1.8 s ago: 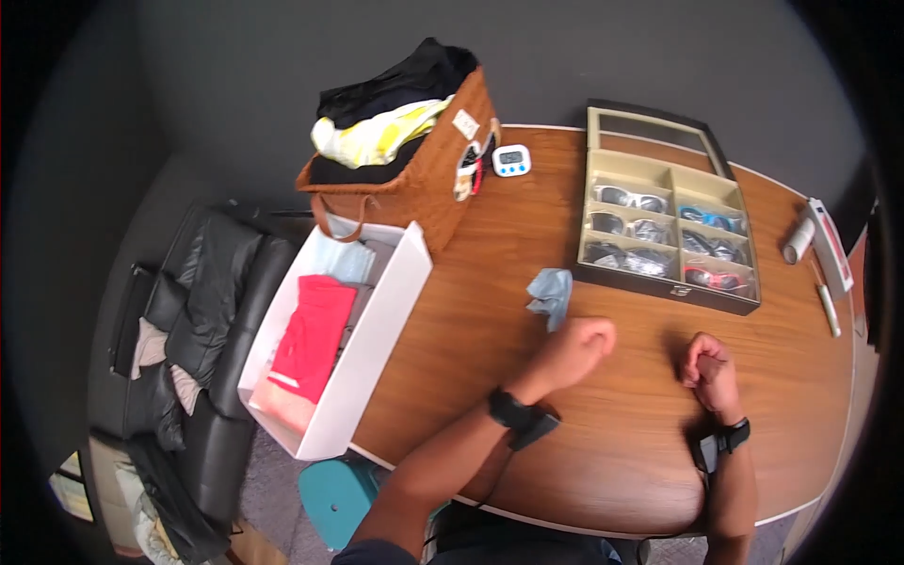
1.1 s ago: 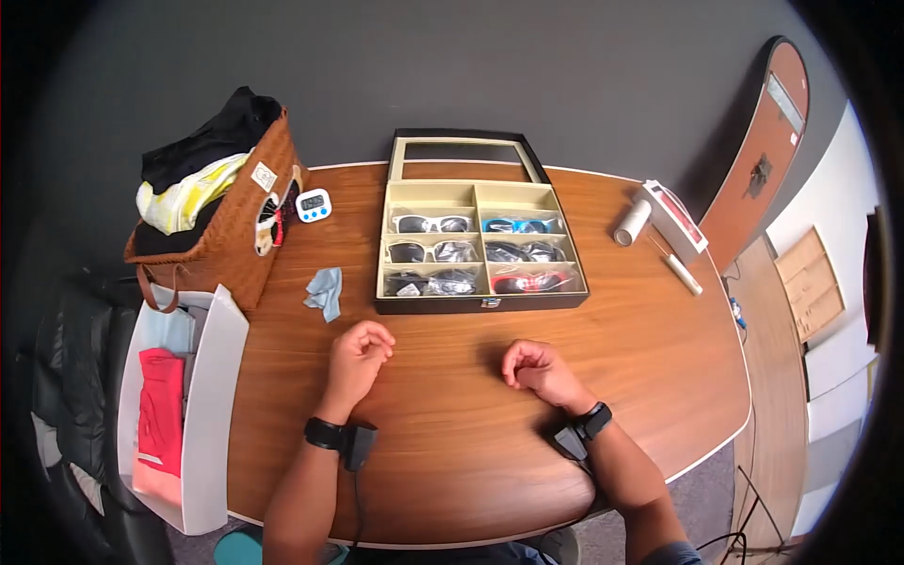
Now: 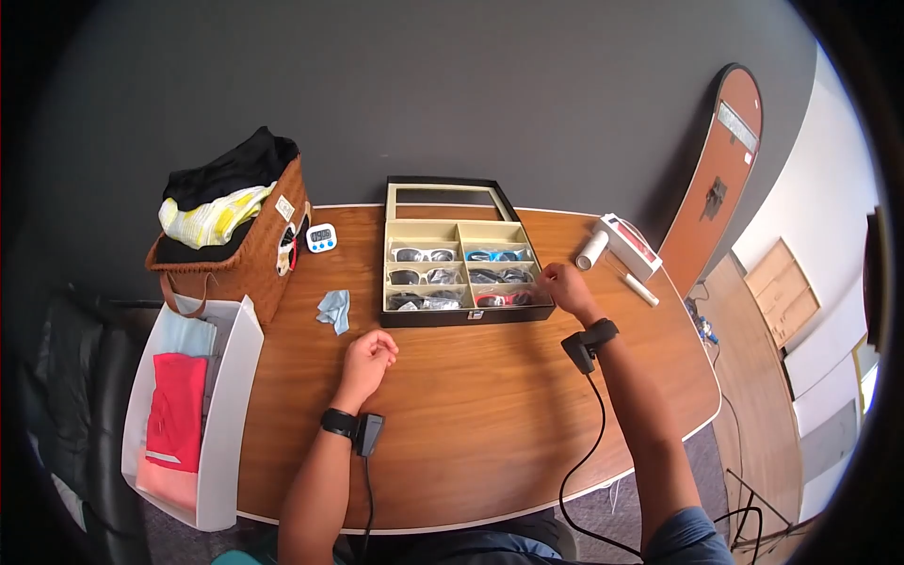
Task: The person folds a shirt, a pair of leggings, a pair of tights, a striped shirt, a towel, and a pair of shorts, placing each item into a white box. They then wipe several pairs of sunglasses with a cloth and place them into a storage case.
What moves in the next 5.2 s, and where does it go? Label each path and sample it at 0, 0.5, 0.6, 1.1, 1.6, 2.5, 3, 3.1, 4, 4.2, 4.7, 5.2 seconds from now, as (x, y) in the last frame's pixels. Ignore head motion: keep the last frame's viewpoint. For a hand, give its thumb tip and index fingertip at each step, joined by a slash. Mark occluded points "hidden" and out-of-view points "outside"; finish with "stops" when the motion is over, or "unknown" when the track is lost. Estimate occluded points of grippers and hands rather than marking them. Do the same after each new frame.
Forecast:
red sunglasses: (504, 299) (506, 290) (505, 282) (434, 345) (440, 355) (571, 296) stops
black sunglasses: (500, 275) (500, 275) (500, 275) (500, 275) (500, 275) (500, 275) (499, 265) (503, 260) (441, 355) (443, 347) (443, 354) (455, 357)
clear plastic sleeve: (508, 298) (511, 287) (509, 279) (442, 339) (446, 352) (457, 381) (446, 389) (447, 388) (453, 396) stops
clear plastic sleeve: (503, 275) (503, 275) (503, 275) (503, 275) (503, 275) (503, 275) (503, 264) (507, 258) (447, 356) (450, 348) (449, 355) (455, 357)
left hand: (386, 349)/(392, 349) (389, 348)/(394, 347) (392, 341)/(395, 339) (394, 334)/(411, 341) (404, 338)/(418, 345) (418, 356)/(405, 366) (408, 345)/(403, 361) (407, 344)/(406, 353) (404, 338)/(410, 333) (404, 339)/(402, 327) (404, 341)/(402, 330) (407, 344)/(410, 345)
right hand: (535, 283)/(543, 284) (540, 265)/(537, 272) (545, 257)/(540, 264) (504, 331)/(494, 332) (483, 367)/(478, 359) (573, 292)/(579, 288) (535, 248)/(534, 256) (546, 242)/(542, 250) (501, 353)/(493, 356) (508, 343)/(498, 345) (495, 359)/(485, 349) (505, 363)/(505, 360)

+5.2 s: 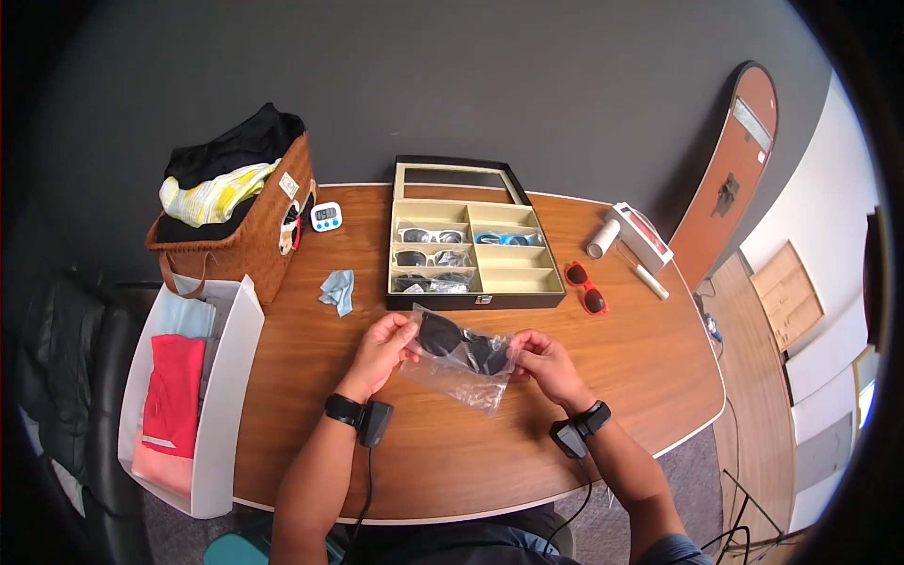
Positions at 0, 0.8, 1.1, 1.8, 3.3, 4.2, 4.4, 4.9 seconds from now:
black sunglasses: (462, 343) (576, 285) (580, 288) (570, 296) stops
blue sunglasses: (504, 239) (504, 239) (504, 239) (504, 239) (504, 239) (502, 236) (509, 228) (433, 339)
clear plastic sleeve: (458, 384) (458, 384) (458, 384) (461, 372) (632, 309) stops
clear plastic sleeve: (462, 343) (453, 340) (455, 347) (459, 365) (632, 309) stops
clear plastic sleeve: (508, 239) (508, 239) (508, 239) (508, 239) (508, 239) (504, 236) (511, 228) (441, 337)
left hand: (412, 328)/(416, 329) (404, 322)/(408, 326) (401, 325)/(404, 324) (413, 331)/(420, 328) (395, 328)/(396, 319) (396, 325)/(398, 321) (398, 319)/(401, 314) (405, 323)/(406, 324)
right hand: (513, 352)/(513, 348) (595, 313)/(596, 314) (599, 310)/(599, 311) (487, 381)/(476, 373) (639, 313)/(647, 304) (533, 231)/(535, 230) (540, 225)/(543, 224) (486, 325)/(486, 325)

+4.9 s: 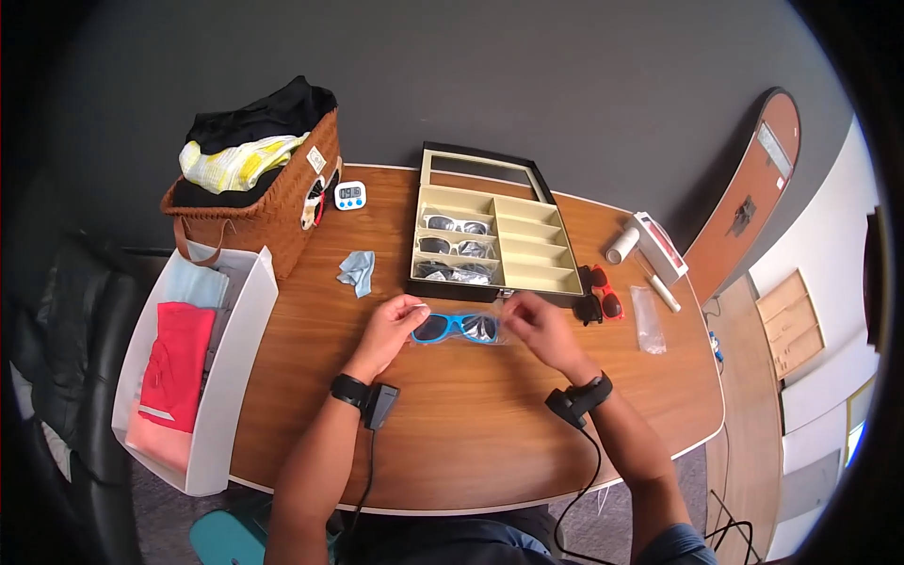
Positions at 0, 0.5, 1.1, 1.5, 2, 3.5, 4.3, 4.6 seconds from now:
blue sunglasses: (455, 328) (461, 339) (558, 326) (587, 281) stops
clear plastic sleeve: (463, 326) (467, 339) (458, 319) (471, 345) (476, 363) (477, 329) (651, 311) (649, 320)
left hand: (426, 309)/(427, 311) (431, 315)/(432, 315) (402, 290)/(410, 297) (423, 306)/(432, 311) (440, 319)/(443, 319) (424, 303)/(435, 317) (433, 308)/(440, 323) (435, 309)/(441, 325)
right hand: (509, 319)/(508, 319) (508, 338)/(497, 333) (591, 344)/(588, 344) (609, 299)/(611, 301) (512, 366)/(507, 362) (510, 354)/(505, 340) (663, 332)/(662, 324) (643, 351)/(653, 334)

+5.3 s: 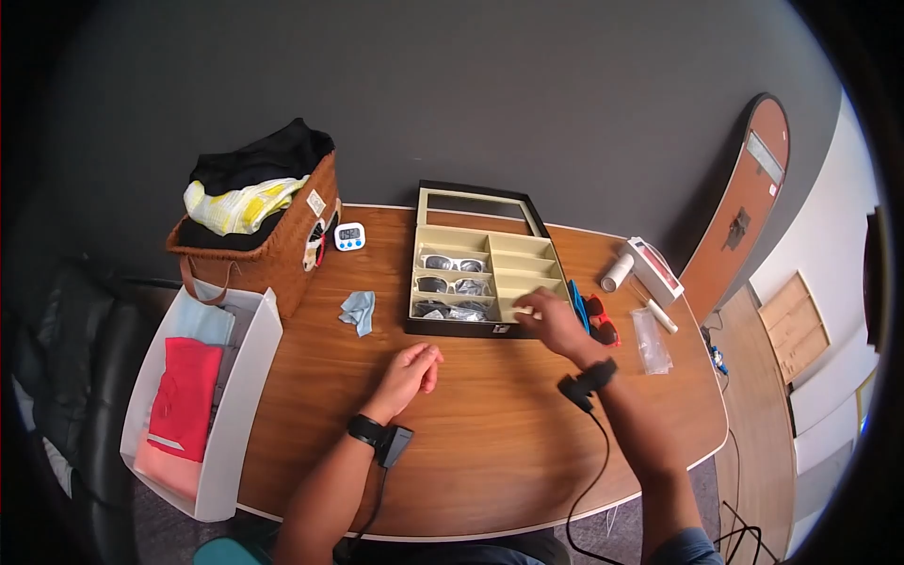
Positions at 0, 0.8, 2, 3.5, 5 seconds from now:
dark black sunglasses: (451, 311) (463, 349) (451, 357) (468, 369) (602, 319)
clear plastic sleeve with white label: (453, 311) (464, 350) (460, 357) (478, 366) (476, 398)
left hand: (433, 348)/(439, 363) (436, 348)/(440, 339) (427, 339)/(437, 338) (431, 344)/(444, 351) (439, 351)/(446, 358)
right hand: (522, 318)/(521, 307) (492, 344)/(492, 340) (509, 374)/(510, 376) (516, 377)/(513, 374) (507, 417)/(504, 418)

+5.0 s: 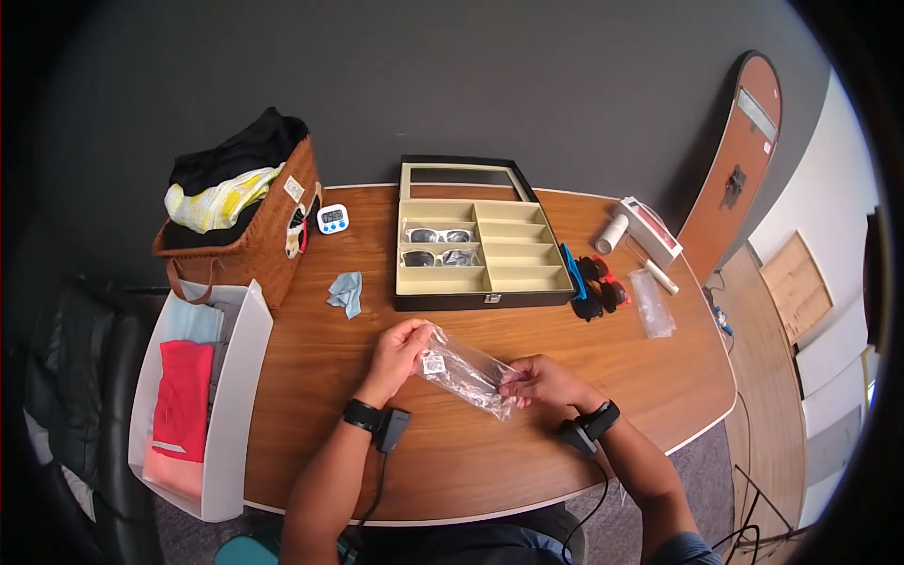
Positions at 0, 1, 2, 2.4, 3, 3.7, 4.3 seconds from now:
clear plastic sleeve with white label: (469, 373) (649, 299) stops
right hand: (504, 390)/(501, 392) (652, 300)/(662, 292) (626, 326)/(632, 297) (664, 315)/(672, 295) (502, 398)/(501, 375) (509, 462)/(499, 434) (483, 255)/(490, 254)

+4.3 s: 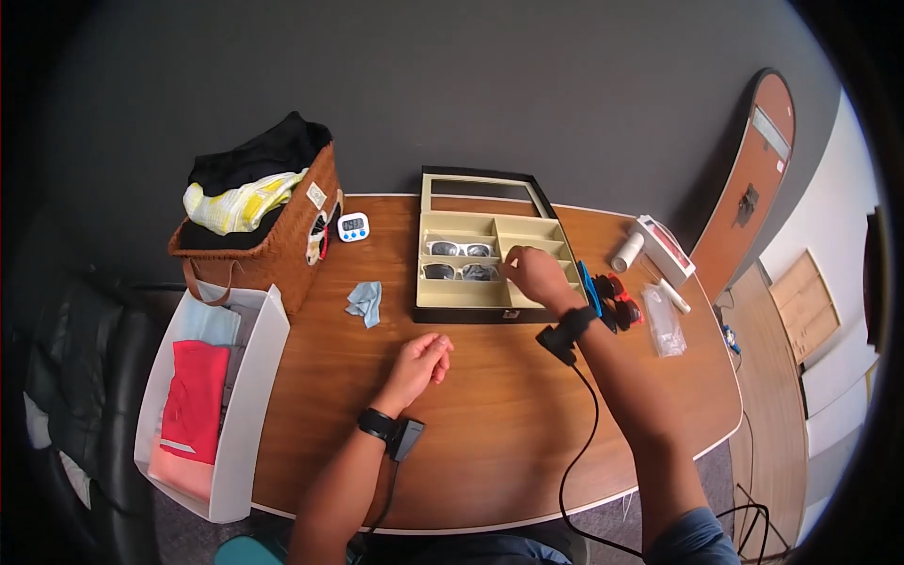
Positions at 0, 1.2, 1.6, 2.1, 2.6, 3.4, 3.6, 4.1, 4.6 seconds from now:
white-framed sunglasses: (459, 273) (473, 341) (477, 348) (477, 360) (481, 366) (608, 287) stops
clear plastic sleeve: (463, 273) (481, 345) (489, 347) (488, 357) (493, 362) (490, 377) (499, 386) (494, 392) (630, 299)
left hand: (443, 338)/(451, 351) (439, 341)/(441, 334) (457, 355)/(459, 339) (459, 354)/(462, 345) (445, 343)/(454, 347) (441, 346)/(447, 347) (453, 355)/(454, 359) (460, 353)/(462, 355) (441, 335)/(449, 342)
right hand: (504, 271)/(510, 270) (537, 355)/(522, 360) (536, 357)/(526, 340) (531, 363)/(520, 352) (528, 367)/(526, 366) (626, 325)/(637, 311) (538, 372)/(540, 338) (505, 409)/(500, 396) (645, 325)/(645, 304)

